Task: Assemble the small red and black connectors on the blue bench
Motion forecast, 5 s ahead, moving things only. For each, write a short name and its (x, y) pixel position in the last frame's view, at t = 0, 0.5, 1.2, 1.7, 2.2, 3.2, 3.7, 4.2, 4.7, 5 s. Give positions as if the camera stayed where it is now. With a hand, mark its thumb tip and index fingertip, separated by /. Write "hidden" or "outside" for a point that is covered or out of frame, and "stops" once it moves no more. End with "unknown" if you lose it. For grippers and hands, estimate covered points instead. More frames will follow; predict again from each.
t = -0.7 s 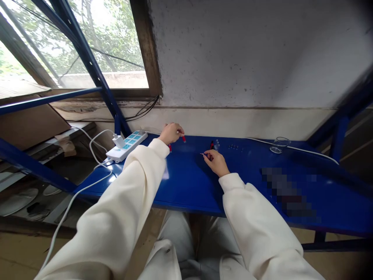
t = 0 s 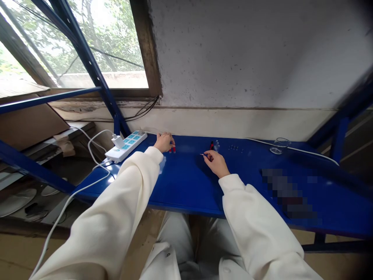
left hand: (174, 146)/(174, 146) (174, 145)/(173, 146) (174, 146)/(173, 146) (178, 144)/(177, 141) (208, 155)/(212, 145) (198, 150)/(198, 150) (198, 151)/(197, 151) (197, 151)/(196, 151) (201, 154)/(203, 147) (201, 158)/(205, 149)
right hand: (205, 156)/(204, 155) (205, 156)/(204, 155) (206, 155)/(205, 154) (215, 157)/(216, 159) (216, 155)/(218, 155) (216, 153)/(218, 153) (208, 157)/(209, 158) stops

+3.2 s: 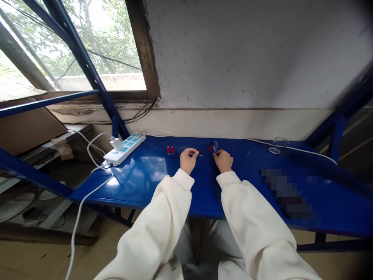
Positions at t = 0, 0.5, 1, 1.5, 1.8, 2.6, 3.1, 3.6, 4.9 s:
black connector: (198, 152) (199, 153) (199, 154) (202, 151) (204, 153) (204, 152) (200, 153) (199, 153) (177, 149)
left hand: (197, 152)/(197, 152) (197, 152)/(196, 152) (196, 152)/(195, 152) (200, 156)/(202, 148) (200, 159)/(204, 150) (200, 160)/(204, 148) (200, 153)/(201, 151) (198, 150)/(199, 150) (176, 147)/(177, 147)
right hand: (215, 153)/(217, 154) (207, 158)/(208, 159) (208, 157)/(209, 159) (208, 158)/(208, 160) (207, 158)/(209, 159) (206, 156)/(208, 158) (203, 157)/(203, 156) stops

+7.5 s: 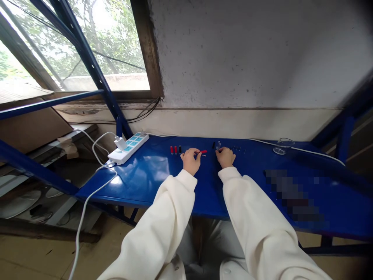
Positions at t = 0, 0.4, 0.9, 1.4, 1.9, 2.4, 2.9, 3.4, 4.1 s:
red connector: (203, 152) (205, 154) (205, 152) (205, 152) (207, 155) (204, 152) (187, 150) (185, 150) hidden
left hand: (200, 153)/(199, 153) (201, 155)/(201, 154) (200, 154)/(200, 153) (201, 153)/(203, 149) (204, 155)/(205, 154) (201, 149)/(201, 149) (185, 147)/(186, 148) (184, 147)/(185, 148) (206, 146)/(210, 139)
right hand: (217, 151)/(219, 151) (218, 150)/(219, 151) (211, 156)/(211, 157) (211, 157)/(211, 158) (209, 157)/(209, 158) (206, 155)/(207, 156) (207, 156)/(206, 157) (207, 156)/(206, 158) (213, 156)/(213, 157)

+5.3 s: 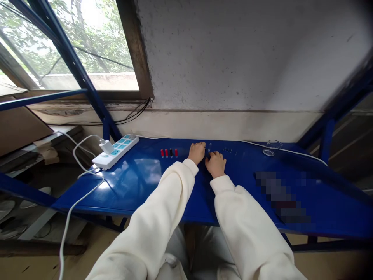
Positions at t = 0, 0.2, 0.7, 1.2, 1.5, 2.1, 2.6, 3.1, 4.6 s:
black connector: (202, 149) (202, 149) (193, 156) (192, 157) (192, 156) (192, 155) (194, 153) (196, 156) (191, 158)
clear plastic sleeve: (210, 147) (210, 147) (210, 147) (210, 144) (201, 150) (201, 152) (202, 151) hidden hidden
left hand: (203, 148)/(205, 148) (202, 149)/(203, 147) (193, 153)/(192, 155) (192, 153)/(191, 154) (189, 152)/(189, 153) (188, 151)/(188, 153) (191, 152)/(190, 152) (194, 153)/(193, 154) (191, 154)/(190, 151)
right hand: (208, 158)/(209, 154) (206, 157)/(208, 152) (204, 154)/(206, 150) (209, 149)/(209, 147) (208, 148)/(207, 150) (207, 148)/(207, 151) (207, 148)/(207, 150) (201, 152)/(202, 154) (192, 161)/(194, 160)

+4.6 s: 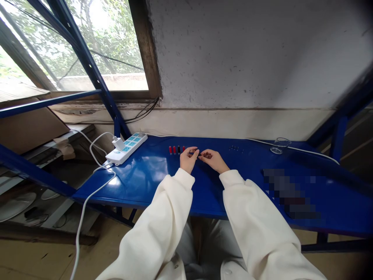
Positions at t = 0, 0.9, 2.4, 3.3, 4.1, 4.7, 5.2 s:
black connector: (199, 154) (191, 150) (189, 150) (189, 150) (189, 149) (191, 152) (200, 154)
left hand: (199, 151)/(197, 148) (174, 147)/(180, 149) (198, 157)/(199, 162) (199, 157)/(199, 162) (186, 153)/(188, 156) (187, 148)/(185, 149) (195, 150)/(197, 153)
right hand: (200, 158)/(201, 157) (189, 154)/(191, 154) (209, 156)/(207, 158) (206, 158)/(204, 160) (190, 156)/(192, 154) (192, 155)/(193, 155) (205, 158)/(203, 156)

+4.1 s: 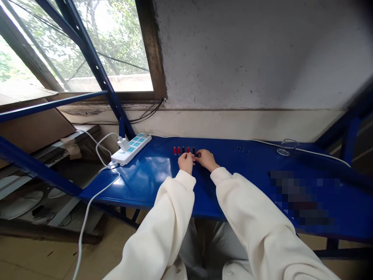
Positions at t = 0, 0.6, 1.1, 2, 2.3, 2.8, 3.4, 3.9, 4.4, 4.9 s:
black connector: (194, 150) (196, 152) (205, 155) (208, 155) (207, 156) (205, 156) (203, 155) (203, 155) (207, 154) (206, 154)
left hand: (191, 153)/(193, 156) (192, 149)/(190, 149) (200, 151)/(202, 153) (205, 153)/(205, 154) (204, 152)/(204, 157) (201, 151)/(199, 161) (200, 151)/(199, 159) (200, 151)/(197, 161) (205, 154)/(205, 155) (203, 153)/(203, 154)
right hand: (194, 157)/(196, 155) (197, 155)/(198, 155) (210, 158)/(208, 156) (214, 154)/(212, 162) (213, 154)/(212, 163) (211, 155)/(211, 165) (209, 156)/(207, 160) (209, 156)/(207, 159) (212, 153)/(211, 160) (212, 154)/(210, 158)

